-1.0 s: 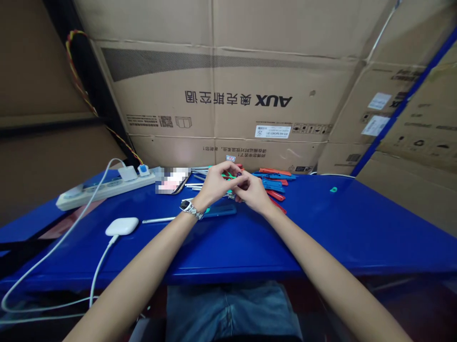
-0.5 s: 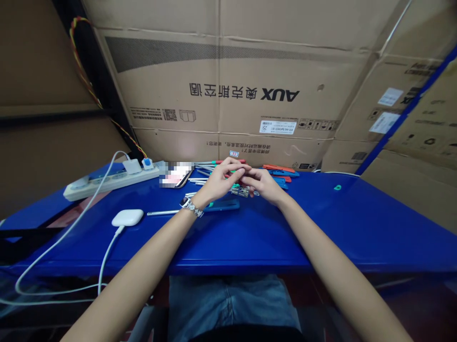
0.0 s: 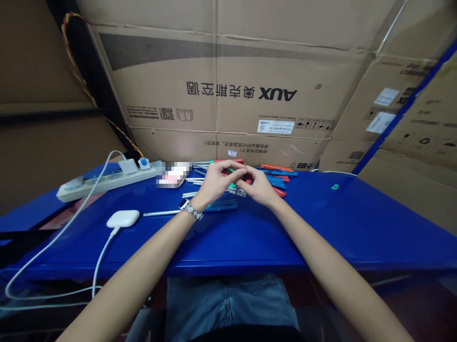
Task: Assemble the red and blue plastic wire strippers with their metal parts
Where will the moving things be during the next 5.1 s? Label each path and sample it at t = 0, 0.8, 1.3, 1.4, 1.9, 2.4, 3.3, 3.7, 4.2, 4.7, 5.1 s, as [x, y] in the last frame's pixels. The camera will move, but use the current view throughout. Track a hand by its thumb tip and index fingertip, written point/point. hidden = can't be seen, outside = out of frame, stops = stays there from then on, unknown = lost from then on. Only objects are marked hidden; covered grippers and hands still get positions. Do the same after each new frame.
left hand: [247, 171]/[247, 173] [248, 172]/[240, 171] [243, 167]/[249, 170] [245, 169]/[247, 166] [243, 168]/[248, 171] [246, 169]/[243, 172] [243, 168]/[247, 169] [246, 173]/[244, 176] [245, 170]/[240, 167] [241, 168]/[246, 168] [232, 211]/[231, 202]
right hand: [232, 181]/[232, 176] [231, 181]/[234, 179] [236, 177]/[234, 179] [234, 179]/[235, 180] [236, 179]/[234, 180] [233, 182]/[237, 176] [236, 180]/[234, 182] [231, 179]/[240, 178] [230, 182]/[234, 180] [233, 180]/[232, 184] [232, 178]/[246, 182]

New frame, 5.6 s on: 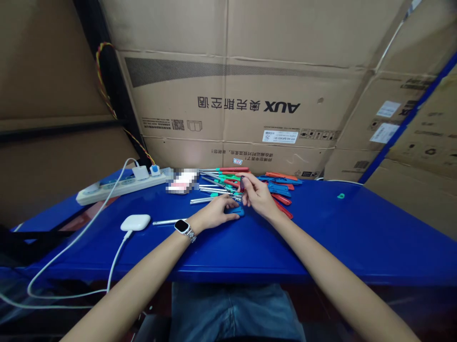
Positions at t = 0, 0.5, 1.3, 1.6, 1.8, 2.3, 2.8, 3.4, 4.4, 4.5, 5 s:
small clear-handled screwdriver: [242, 188] [245, 187] [244, 187] [246, 189] [246, 189] [248, 189] [249, 189] [267, 221] [262, 219] stops
blue plastic tool with metal tube: [229, 212] [230, 212] [230, 212] [230, 212] [230, 212] [231, 212] [231, 212] [224, 213] [234, 174] [235, 174] [230, 175]
left hand: [241, 217]/[240, 209] [241, 216]/[241, 209] [240, 217]/[240, 210] [239, 217]/[240, 208] [240, 217]/[241, 209] [241, 216]/[242, 208] [241, 217]/[241, 208] [220, 221]/[221, 210] [220, 178]/[227, 174] [220, 180]/[227, 176] [217, 181]/[221, 182]
right hand: [243, 180]/[236, 178] [247, 174]/[243, 176] [245, 176]/[243, 181] [241, 177]/[253, 182] [246, 175]/[248, 179] [244, 177]/[252, 180] [243, 179]/[250, 183] [247, 206]/[258, 213] [243, 178]/[242, 175] [240, 177]/[241, 175] [237, 185]/[241, 182]

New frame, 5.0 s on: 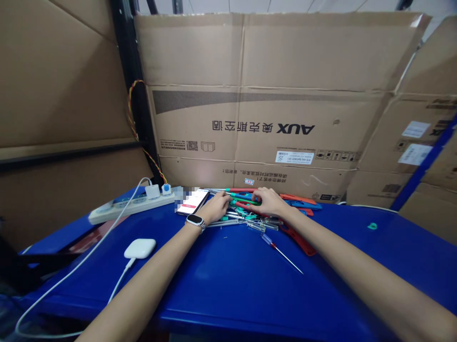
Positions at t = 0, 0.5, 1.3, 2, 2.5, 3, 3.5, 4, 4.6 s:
red plastic tool with metal tube: [248, 206] [250, 201] [255, 198] [261, 196] [256, 200] [252, 201] [248, 200] hidden hidden
left hand: [228, 202]/[233, 203] [228, 204]/[234, 203] [236, 203]/[236, 204] [247, 208]/[247, 207] [249, 209]/[249, 209] [227, 201]/[230, 202] [230, 204]/[233, 201] [229, 204]/[231, 205] [268, 206]/[272, 206]
right hand: [249, 207]/[254, 204] [257, 201]/[257, 203] [259, 199]/[259, 198] [260, 198]/[261, 197] [258, 201]/[257, 200] [254, 202]/[255, 200] [252, 201]/[253, 199] [252, 202]/[254, 205] [298, 215]/[295, 208]

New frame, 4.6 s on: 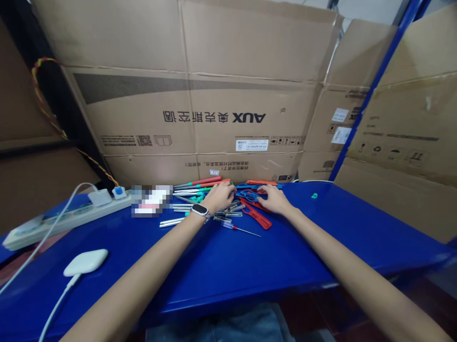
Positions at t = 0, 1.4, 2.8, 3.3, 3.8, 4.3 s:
blue plastic half shell: [249, 195] [247, 198] [206, 237] [200, 236] [231, 198] [226, 197]
blue plastic half shell: hidden hidden [204, 208] [193, 192] [197, 194] [211, 237]
left hand: [231, 194]/[236, 194] [226, 198]/[236, 191] [194, 218]/[200, 204] [181, 199]/[180, 197] [183, 203]/[184, 204] [204, 244]/[202, 234]
right hand: [258, 198]/[257, 192] [255, 201]/[250, 193] [211, 210]/[208, 206] [203, 246]/[208, 227] [228, 203]/[233, 198] [219, 199]/[222, 195]

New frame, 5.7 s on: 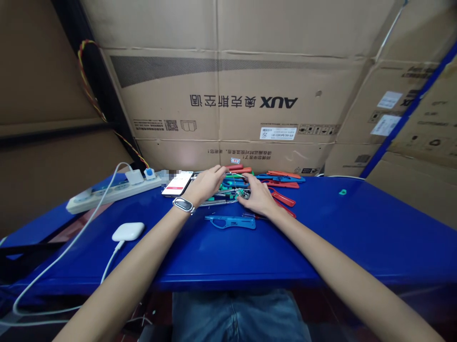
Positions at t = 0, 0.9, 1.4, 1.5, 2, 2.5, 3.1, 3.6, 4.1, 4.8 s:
metal tube with white wire: hidden hidden hidden hidden [213, 204] [213, 204] [200, 220] [185, 239] [180, 233] [174, 226]
small metal part with wire: hidden [237, 199] [237, 196] [246, 193] [240, 174] [245, 192] [239, 199] [235, 204] [235, 203] [237, 212]
left hand: [225, 176]/[228, 174] [220, 178]/[224, 174] [223, 175]/[227, 172] [223, 175]/[227, 171] [220, 177]/[224, 170] [218, 188]/[218, 195] [221, 201]/[221, 197] [232, 204]/[227, 203] [231, 206]/[233, 206] [226, 221]/[226, 221]
right hand: [239, 197]/[240, 175] [242, 186]/[241, 182] [243, 194]/[242, 190] [238, 195]/[241, 192] [245, 180]/[244, 180] [235, 196]/[246, 198] [232, 204]/[242, 209] [238, 203]/[239, 211] [238, 202]/[241, 209] [231, 219]/[240, 222]

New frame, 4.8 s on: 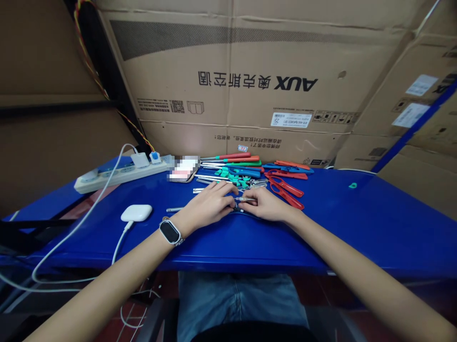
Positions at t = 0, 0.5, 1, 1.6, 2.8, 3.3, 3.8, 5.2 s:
blue plastic half shell: [238, 208] [237, 208] [238, 207] [237, 207] [248, 207] [246, 205] [245, 205] [236, 203]
left hand: [233, 207]/[233, 208] [231, 207]/[231, 208] [234, 209]/[233, 212] [234, 207]/[232, 211] [239, 209]/[239, 203] [244, 208]/[241, 212] [240, 207]/[236, 213] [223, 206]/[229, 202]
right hand: [239, 206]/[247, 210] [238, 206]/[249, 209] [240, 205]/[246, 208] [240, 203]/[245, 207] [250, 191]/[252, 200] [249, 200]/[250, 198] [248, 204]/[250, 203] [246, 200]/[242, 194]

